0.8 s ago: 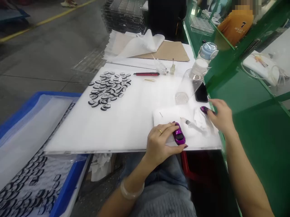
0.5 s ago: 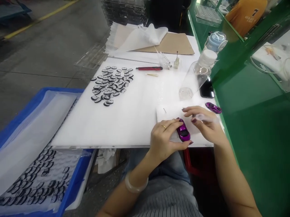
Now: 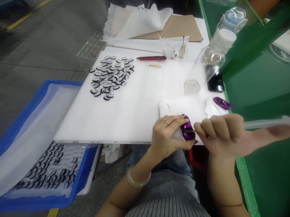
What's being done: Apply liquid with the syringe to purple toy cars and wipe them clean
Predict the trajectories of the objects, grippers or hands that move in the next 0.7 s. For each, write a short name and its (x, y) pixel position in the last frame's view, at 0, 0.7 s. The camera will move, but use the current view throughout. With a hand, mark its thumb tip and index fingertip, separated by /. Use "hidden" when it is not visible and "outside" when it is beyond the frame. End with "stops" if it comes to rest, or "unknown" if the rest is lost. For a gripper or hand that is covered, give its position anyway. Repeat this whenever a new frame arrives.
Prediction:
clear plastic syringe: (240, 126) (230, 126)
right hand: (287, 134)/(238, 140) (269, 127)/(228, 136)

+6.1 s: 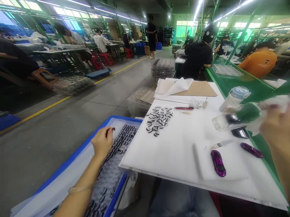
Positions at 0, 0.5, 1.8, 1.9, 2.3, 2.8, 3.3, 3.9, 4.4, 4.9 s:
white wiping cloth: hidden (257, 119) (285, 185) (282, 185) (276, 185) (272, 189) (248, 187) (228, 175) (237, 181) (230, 177)
handful of small black parts: (110, 130) (171, 147) (169, 150) (170, 151) (171, 150) (167, 151) stops
left hand: (115, 130)/(118, 130) (177, 153)/(173, 146) (182, 163)/(182, 164) (181, 163)/(184, 162) (181, 162)/(186, 166) (187, 167)/(192, 168) (222, 166)/(221, 161) (227, 173)/(224, 168) (223, 171)/(222, 164) (217, 166)/(222, 160)

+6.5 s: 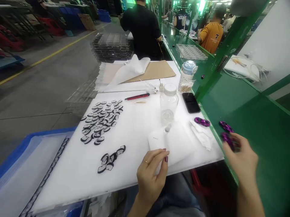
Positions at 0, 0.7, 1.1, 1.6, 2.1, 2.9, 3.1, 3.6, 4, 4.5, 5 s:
purple toy car: (228, 142) (264, 185) (264, 185) (264, 185) (264, 185) (264, 185) (264, 185) (264, 185) (264, 185) hidden hidden
purple toy car: (226, 127) (226, 127) (226, 131) (270, 113) (213, 136) (162, 156) (164, 154) (165, 152) stops
clear plastic syringe: (168, 128) (192, 215) (162, 166) (136, 123) (136, 123) (136, 123) (136, 123) (158, 166) (168, 179) (176, 189) (199, 199)
white foam pad: (170, 145) (154, 179) (150, 132) (156, 144) stops
left hand: (163, 157)/(169, 153) (190, 179)/(188, 160) (181, 171)/(181, 162) unknown
right hand: (222, 144)/(227, 137) (225, 128)/(228, 123) (227, 131)/(225, 128) (265, 114)/outside unknown

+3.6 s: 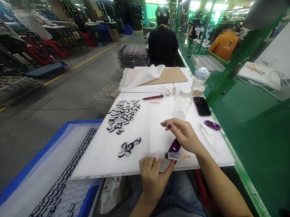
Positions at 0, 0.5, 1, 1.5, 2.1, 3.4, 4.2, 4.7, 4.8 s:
purple toy car: (174, 147) (174, 147) (174, 147) (174, 147) (176, 148) (194, 142) (175, 141) (178, 140) (179, 143)
clear plastic syringe: (170, 156) (177, 172) (183, 186) (207, 185) (190, 143) (202, 133) (188, 129) (208, 152) (210, 152)
white foam pad: (167, 137) (167, 137) (167, 137) (167, 137) (167, 137) (161, 139) (171, 143) stops
left hand: (171, 157)/(167, 156) (164, 164)/(167, 163) (178, 181)/(184, 179) (202, 202)/(206, 193) (166, 158)/(154, 145) (158, 160)/(140, 129) (158, 168)/(154, 128) (185, 148)/(183, 135) (185, 150)/(184, 140)
right hand: (167, 126)/(164, 132) (185, 130)/(181, 131) (247, 166)/(216, 140) (212, 211)/(201, 203) (180, 147)/(173, 137) (194, 146)/(198, 139) (179, 144)/(179, 136) (196, 140)/(198, 159) (203, 141)/(204, 159)

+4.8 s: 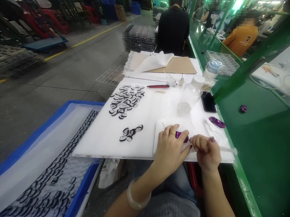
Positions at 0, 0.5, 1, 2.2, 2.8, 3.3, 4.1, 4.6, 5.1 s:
purple toy car: (182, 136) (179, 140) (175, 144) (176, 145) (175, 144) (176, 144) (176, 143) stops
clear plastic syringe: (218, 148) (223, 151) (215, 156) (224, 154) (207, 136) (208, 141) (216, 150) (215, 150) (212, 157)
left hand: (189, 144)/(188, 134) (185, 150)/(186, 151) (179, 153)/(183, 135) (178, 151)/(179, 135) (176, 153)/(178, 136) (176, 152)/(178, 136) (178, 152)/(178, 135) (180, 150)/(179, 136) (181, 150)/(179, 135)
right hand: (211, 136)/(208, 155) (228, 140)/(215, 154) (198, 140)/(201, 155) (216, 142)/(207, 153) (221, 134)/(203, 144) (216, 144)/(203, 149) (222, 157)/(205, 153) (218, 156)/(206, 156) (195, 148)/(205, 163)

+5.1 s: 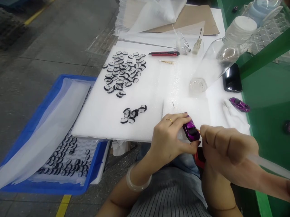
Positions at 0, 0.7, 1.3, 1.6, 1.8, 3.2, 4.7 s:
purple toy car: (287, 127) (287, 127) (287, 127) (287, 127) (287, 127) outside hidden
clear plastic syringe: (249, 157) (223, 123) (205, 102) stops
white wiping cloth: (235, 118) (235, 118) (235, 118) (235, 118) (235, 118) (235, 118) (230, 114)
left hand: (195, 138)/(194, 121) (193, 139)/(192, 123) (191, 137)/(194, 122) (191, 138)/(192, 124) (191, 138)/(191, 125) (192, 137)/(192, 126) (188, 137)/(196, 124)

